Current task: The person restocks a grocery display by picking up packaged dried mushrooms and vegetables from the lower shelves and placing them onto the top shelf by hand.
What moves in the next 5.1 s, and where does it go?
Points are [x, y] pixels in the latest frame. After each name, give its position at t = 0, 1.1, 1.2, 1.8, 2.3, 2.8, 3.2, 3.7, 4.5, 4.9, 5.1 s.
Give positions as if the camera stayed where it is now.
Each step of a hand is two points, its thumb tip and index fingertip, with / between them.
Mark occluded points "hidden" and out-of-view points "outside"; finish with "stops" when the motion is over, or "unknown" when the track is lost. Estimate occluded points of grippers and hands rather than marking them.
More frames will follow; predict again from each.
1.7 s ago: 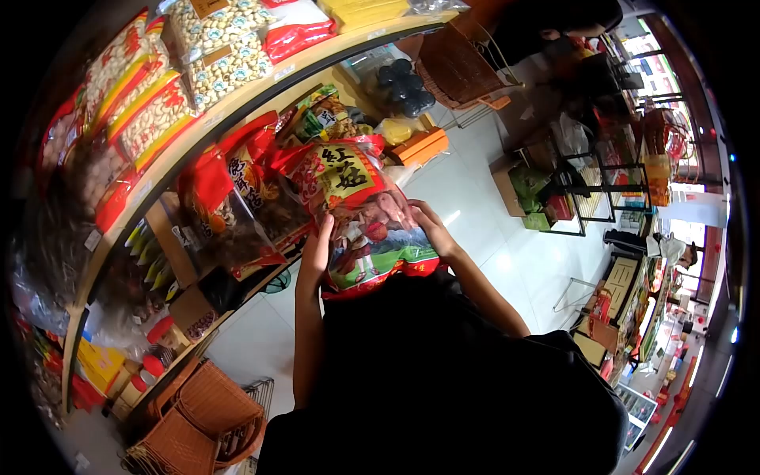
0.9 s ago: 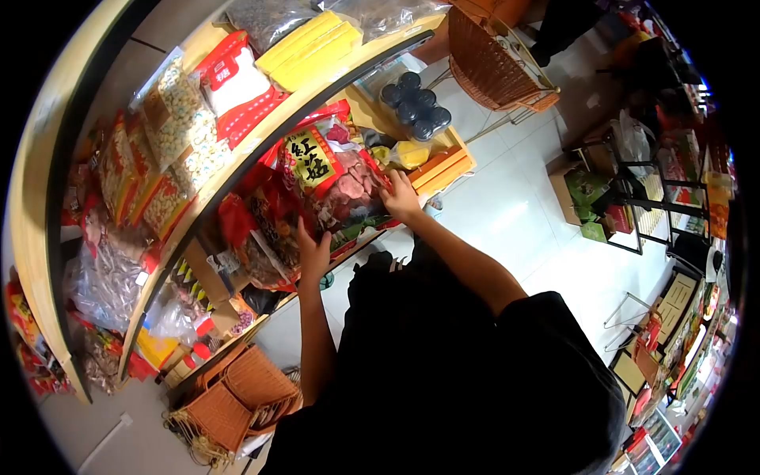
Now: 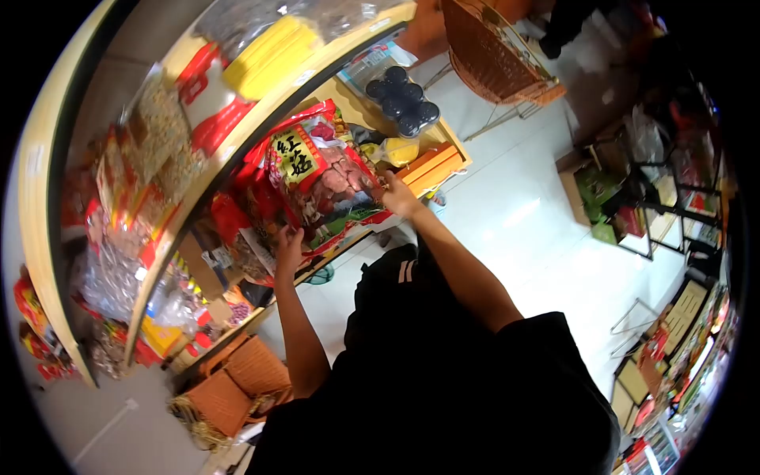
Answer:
red mushroom bag with gold label and green base: [321, 178] [320, 241] [314, 256] [327, 295] [268, 324] [156, 362] [120, 356] [62, 337] [35, 335] [28, 306] [27, 304]
left hand: [301, 226]/[293, 222] [313, 309]/[305, 288] [315, 323]/[308, 303] [331, 364]/[315, 344] [298, 395]/[277, 370] [206, 427]/[186, 406] [168, 419]/[150, 395] [108, 406]/[90, 382] [57, 379]/[54, 364] [46, 346]/[41, 333] [41, 350]/[38, 334]
right hand: [374, 188]/[379, 172] [371, 251]/[368, 229] [361, 271]/[360, 242] [391, 312]/[378, 290] [337, 344]/[326, 318] [207, 391]/[184, 352] [208, 399]/[159, 370] [150, 395]/[98, 374] [69, 375]/[38, 352] [60, 353]/[34, 334] [57, 349]/[33, 329]

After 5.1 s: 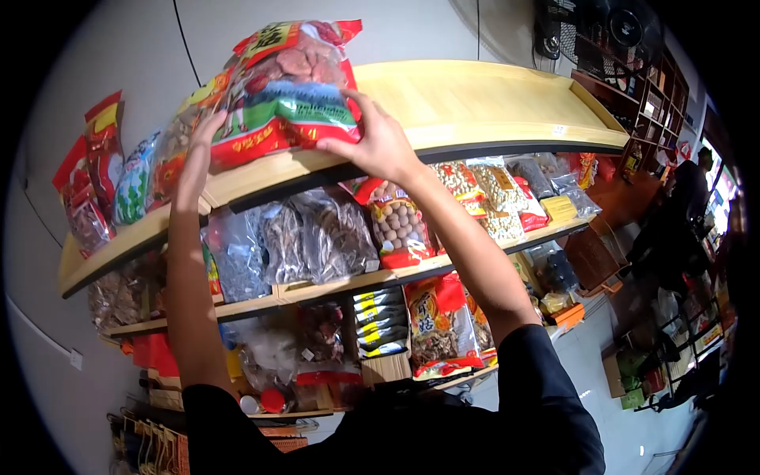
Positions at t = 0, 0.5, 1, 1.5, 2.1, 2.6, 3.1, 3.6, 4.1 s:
red mushroom bag with gold label and green base: [285, 87] [281, 94] [279, 92] [275, 101] [275, 98] [264, 108] [189, 130] stops
left hand: [217, 111]/[227, 111] [207, 135]/[211, 124] [215, 147]/[207, 134] [212, 164]/[199, 147] [222, 167]/[201, 154] [215, 178]/[205, 170] [222, 190]/[198, 186] [446, 354]/[434, 345] [432, 362]/[412, 360]
right hand: [322, 145]/[350, 91] [302, 131]/[312, 89] [303, 145]/[324, 99] [306, 147]/[323, 106] [318, 137]/[334, 108] [491, 259]/[489, 248] [493, 367]/[491, 361] [494, 354]/[489, 348] [462, 349]/[469, 330]

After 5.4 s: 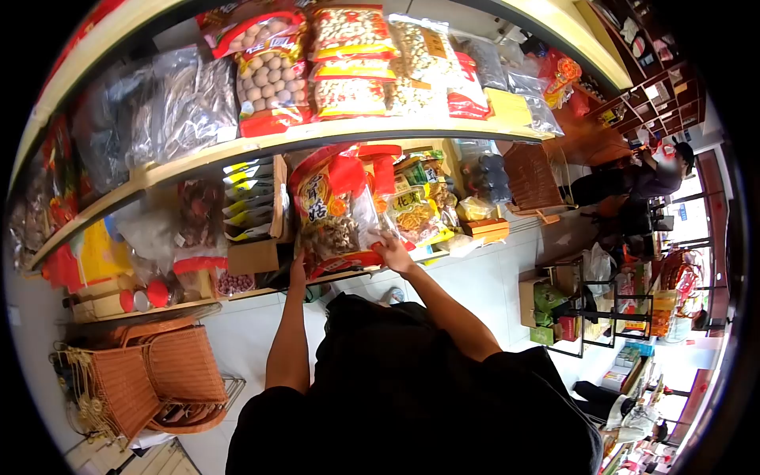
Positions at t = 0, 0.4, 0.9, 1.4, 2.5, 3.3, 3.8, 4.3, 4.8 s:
red and yellow bag of dried antler mushrooms: [332, 214] [355, 231] [392, 247] [407, 241] [486, 195] hidden hidden hidden hidden
left hand: [302, 247]/[311, 259] [332, 262]/[340, 264] [390, 287]/[383, 288] [429, 288]/[415, 286] [451, 366]/[459, 354] unknown
right hand: [374, 244]/[368, 228] [403, 256]/[396, 248] [435, 282]/[427, 272] [438, 261]/[419, 259] [542, 299]/[529, 248] unknown

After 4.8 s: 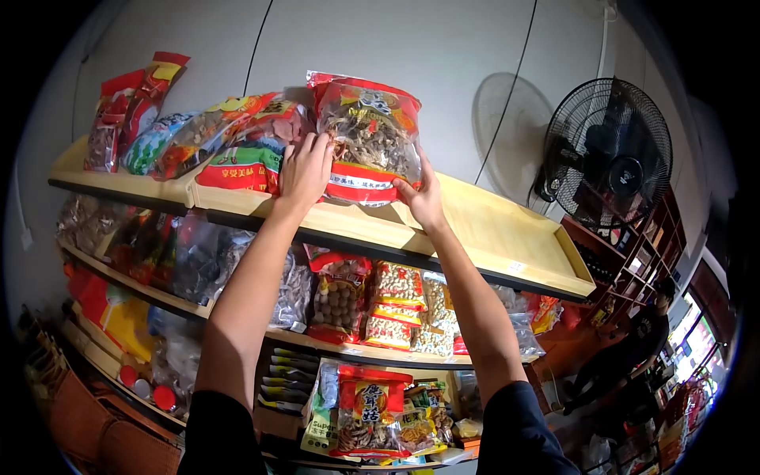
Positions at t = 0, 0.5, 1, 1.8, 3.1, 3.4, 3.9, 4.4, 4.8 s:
red and yellow bag of dried antler mushrooms: [366, 139] [375, 170] [371, 170] [370, 174] [384, 199] stops
left hand: [330, 147]/[325, 141] [332, 163]/[335, 139] [393, 171]/[389, 146] [377, 241]/[387, 216] outside outside outside outside outside/[609, 473]
right hand: [394, 180]/[413, 148] [398, 200]/[413, 167] [395, 204]/[410, 179] [418, 185]/[415, 191] [468, 231]/[464, 227] outside [546, 474]/[540, 461] [604, 467]/[611, 457] [614, 466]/[622, 456]

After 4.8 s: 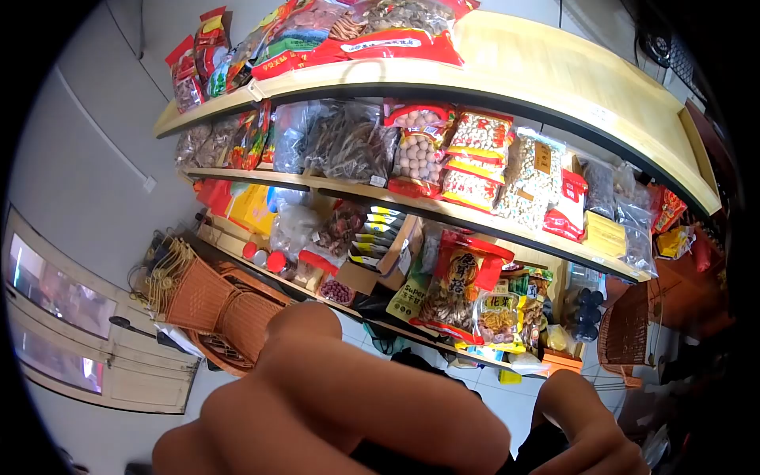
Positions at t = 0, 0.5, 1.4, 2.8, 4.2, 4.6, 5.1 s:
red and yellow bag of dried antler mushrooms: [461, 285] [461, 285] [461, 285] [459, 288] [445, 302] [440, 303] [462, 304]
left hand: outside outside outside/[523, 474] [422, 305]/[422, 303] [424, 296]/[423, 310] [417, 305]/[420, 316] [433, 319]/[435, 319]

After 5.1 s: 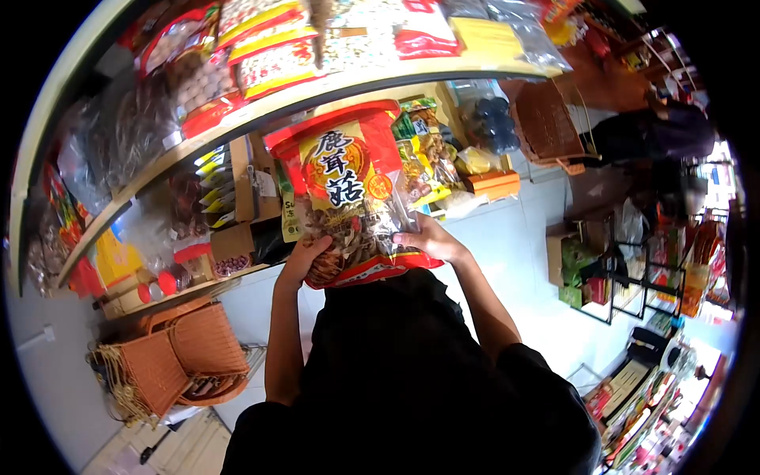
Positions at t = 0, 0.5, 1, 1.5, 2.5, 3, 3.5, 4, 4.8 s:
red and yellow bag of dried antler mushrooms: [350, 196] [406, 205] [474, 197] [491, 206] [477, 189] [496, 181] [586, 130] hidden hidden
left hand: [330, 236]/[333, 231] [378, 261]/[375, 249] [388, 260]/[385, 232] [396, 285]/[379, 241] [411, 284]/[395, 249] [433, 307]/[397, 246] [420, 290]/[371, 207] unknown
right hand: [395, 239]/[392, 213] [446, 264]/[442, 224] [485, 275]/[486, 231] [497, 283]/[496, 236] [508, 275]/[503, 231] [516, 280]/[511, 230] [554, 257]/[556, 189] unknown

